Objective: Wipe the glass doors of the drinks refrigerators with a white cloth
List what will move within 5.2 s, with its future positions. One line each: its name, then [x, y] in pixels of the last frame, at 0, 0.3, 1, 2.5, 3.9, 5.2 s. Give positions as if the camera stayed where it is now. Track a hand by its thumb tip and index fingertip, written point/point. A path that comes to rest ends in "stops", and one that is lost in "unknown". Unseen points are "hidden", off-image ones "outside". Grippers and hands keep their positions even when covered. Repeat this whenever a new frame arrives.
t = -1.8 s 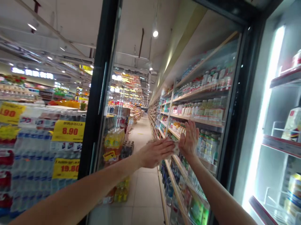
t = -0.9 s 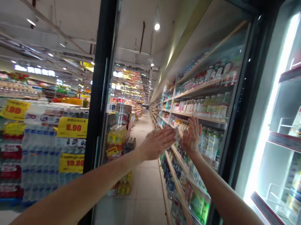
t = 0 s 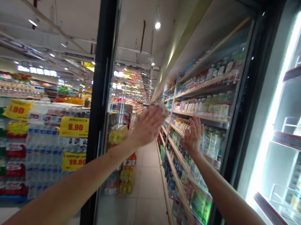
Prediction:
white cloth: [159, 111] [166, 117] [171, 122] [162, 135] [155, 101] [159, 119]
left hand: [158, 131]/[165, 119] [162, 134]/[171, 124] [165, 137]/[174, 127] [155, 150]/[164, 141] [156, 119]/[161, 106] [152, 135]/[161, 126]

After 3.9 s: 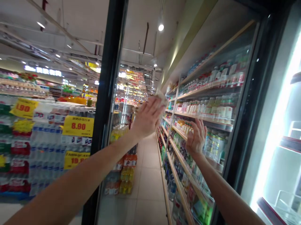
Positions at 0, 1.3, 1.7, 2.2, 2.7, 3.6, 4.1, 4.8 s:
white cloth: [159, 103] [162, 120] [166, 145] [160, 141] [162, 111] [174, 121] [171, 116] [163, 108]
left hand: [160, 120]/[165, 107] [155, 136]/[165, 127] [155, 153]/[167, 146] [149, 150]/[160, 143] [156, 126]/[165, 116] [166, 133]/[177, 124] [164, 130]/[174, 121] [160, 128]/[166, 115]

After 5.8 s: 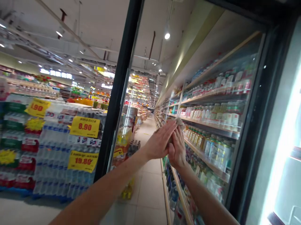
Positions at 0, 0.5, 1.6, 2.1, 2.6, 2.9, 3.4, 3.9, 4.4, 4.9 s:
white cloth: [179, 124] [220, 122] [218, 128] [210, 135] [214, 136] [184, 136] [175, 146] [182, 147] [183, 146] [195, 152]
left hand: [169, 142]/[174, 124] [162, 135]/[164, 122] [162, 135]/[164, 124] [161, 142]/[165, 130] [162, 144]/[166, 131] [162, 144]/[166, 131] [162, 144]/[166, 132] [162, 144]/[165, 133] [163, 148]/[168, 137] [168, 157]/[172, 145]
right hand: [172, 144]/[174, 130] [212, 127]/[214, 119] [206, 134]/[212, 124] [200, 143]/[206, 131] [203, 141]/[209, 131] [185, 145]/[188, 133] [179, 154]/[180, 142] [183, 155]/[185, 143] [184, 155]/[187, 143] [192, 163]/[197, 152]

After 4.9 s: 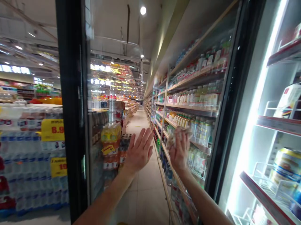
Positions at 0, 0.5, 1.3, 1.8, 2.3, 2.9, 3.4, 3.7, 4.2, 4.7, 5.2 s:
white cloth: [179, 136] [177, 138] [200, 148] [201, 144] [194, 154] [211, 153] [203, 129] [153, 131] [137, 110] [158, 75] [155, 56]
left hand: [151, 145]/[154, 133] [150, 145]/[154, 133] [148, 146]/[152, 136] [143, 155]/[144, 143] [143, 156]/[144, 144] [142, 155]/[142, 144] [141, 155]/[143, 143] [138, 154]/[140, 142] [126, 130]/[119, 115] [124, 129]/[117, 115] [123, 130]/[118, 115]
right hand: [177, 147]/[180, 135] [174, 149]/[177, 138] [191, 155]/[196, 145] [192, 150]/[197, 140] [186, 157]/[188, 147] [200, 156]/[207, 146] [192, 136]/[197, 125] [160, 138]/[155, 127] [149, 119]/[141, 106] [161, 94]/[155, 79] [156, 77]/[153, 59]

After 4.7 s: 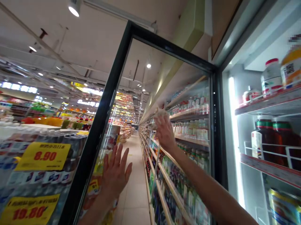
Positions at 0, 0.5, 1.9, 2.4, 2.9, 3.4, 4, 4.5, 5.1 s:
white cloth: [160, 118] [160, 107] hidden hidden hidden [149, 160] [142, 171] [133, 176] [152, 135]
right hand: [162, 131]/[159, 121] [159, 120]/[158, 108] [182, 143]/[185, 133] stops

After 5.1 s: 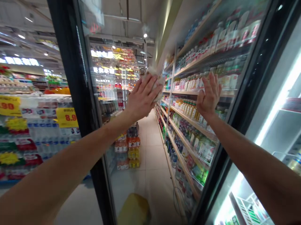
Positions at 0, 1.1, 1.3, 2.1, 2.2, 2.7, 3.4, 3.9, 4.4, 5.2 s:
white cloth: [154, 81] [182, 104] [178, 98] [180, 120] [178, 120] [163, 109] [129, 92] [147, 100] [170, 81] [231, 95]
left hand: [158, 111]/[166, 98] [176, 117]/[186, 108] [172, 114]/[182, 105] [172, 124]/[183, 119] [170, 126]/[181, 121] [152, 120]/[164, 114] [129, 111]/[136, 98] [141, 118]/[150, 107] [165, 96]/[171, 78] [155, 98]/[159, 78]
right hand: [200, 91]/[202, 78] [207, 91]/[206, 78] [207, 91]/[205, 78] [206, 91]/[205, 79] [206, 91]/[205, 79] [205, 91]/[204, 79] [204, 91]/[203, 79] [204, 91]/[204, 79] [193, 91]/[194, 75] [218, 95]/[227, 84]

